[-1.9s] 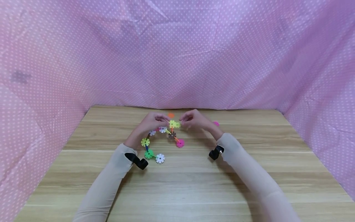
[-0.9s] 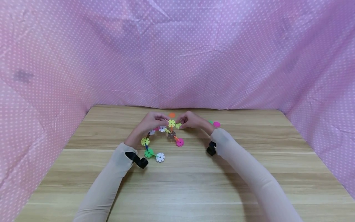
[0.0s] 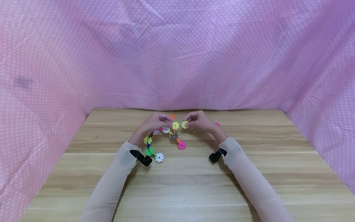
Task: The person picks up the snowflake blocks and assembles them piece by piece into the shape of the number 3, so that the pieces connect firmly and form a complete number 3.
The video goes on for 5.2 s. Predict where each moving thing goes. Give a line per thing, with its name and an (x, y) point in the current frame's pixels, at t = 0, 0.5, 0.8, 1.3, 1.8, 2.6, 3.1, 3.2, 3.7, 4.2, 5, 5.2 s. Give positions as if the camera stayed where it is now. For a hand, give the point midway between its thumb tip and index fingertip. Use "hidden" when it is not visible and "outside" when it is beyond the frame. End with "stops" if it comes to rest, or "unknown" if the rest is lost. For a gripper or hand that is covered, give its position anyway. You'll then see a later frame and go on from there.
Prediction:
right hand: (183, 124) (185, 122) (184, 122) (184, 123) (182, 124) (182, 123) (183, 122) (183, 123) (182, 123) (192, 118) (216, 124) (216, 125)

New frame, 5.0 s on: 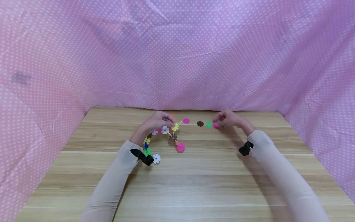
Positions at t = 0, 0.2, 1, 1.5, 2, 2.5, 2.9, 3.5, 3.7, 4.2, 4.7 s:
multicolored snowflake block chain: (165, 130) (165, 130) (166, 131) (166, 131) (166, 131) (167, 131) (167, 131) (168, 129) (168, 128) (172, 132) (172, 139)
pink snowflake block: (216, 125) (215, 125) (208, 127) (191, 121) (187, 121) (186, 121) (187, 121) (187, 120) (187, 120) (187, 119) (185, 122)
left hand: (173, 124) (173, 125) (174, 126) (174, 126) (175, 126) (175, 126) (176, 125) (176, 123) (176, 122) (179, 124) (180, 123)
right hand: (215, 124) (215, 126) (207, 125) (189, 120) (186, 119) (185, 120) (186, 120) (185, 119) (185, 118) (186, 117) (183, 120)

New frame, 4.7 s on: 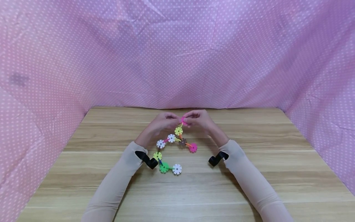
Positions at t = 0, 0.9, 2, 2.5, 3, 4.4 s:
green snowflake block: hidden hidden (208, 123) (210, 124) (198, 124) (184, 121)
right hand: (182, 119) (198, 120) (208, 123) (209, 125) (197, 123) (184, 122)

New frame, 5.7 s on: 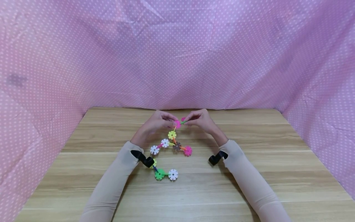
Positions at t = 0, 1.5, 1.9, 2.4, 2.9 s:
right hand: (184, 122) (183, 123) (182, 123) (186, 121) (198, 120)

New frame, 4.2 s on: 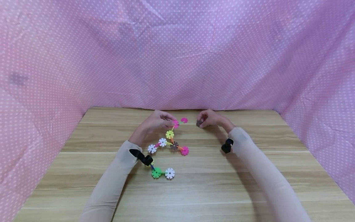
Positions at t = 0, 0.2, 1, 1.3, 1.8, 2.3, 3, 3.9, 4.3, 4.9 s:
brown snowflake block: (199, 123) (199, 123) (190, 121) (188, 122) (187, 120) (186, 120) (185, 121) (186, 121) (185, 119) (183, 120)
right hand: (199, 124) (199, 124) (189, 121) (187, 121) (187, 119) stops

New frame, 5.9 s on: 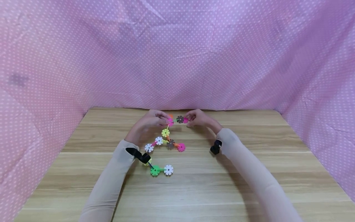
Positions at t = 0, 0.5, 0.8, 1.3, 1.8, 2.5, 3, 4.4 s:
multicolored snowflake block chain: (159, 141) (159, 141) (159, 141) (160, 140) (163, 139) (172, 144) (172, 147) (170, 155)
yellow snowflake block: (168, 127) (168, 127) (168, 127) (168, 127) (170, 125) (174, 130) (174, 132) (169, 139)
pink snowflake block: (170, 122) (170, 122) (170, 122) (170, 122) (171, 119) (174, 125) (173, 126) (168, 134)
green snowflake block: (175, 120) (175, 120) (175, 120) (175, 120) (175, 118) (177, 121) (177, 123) (172, 128)

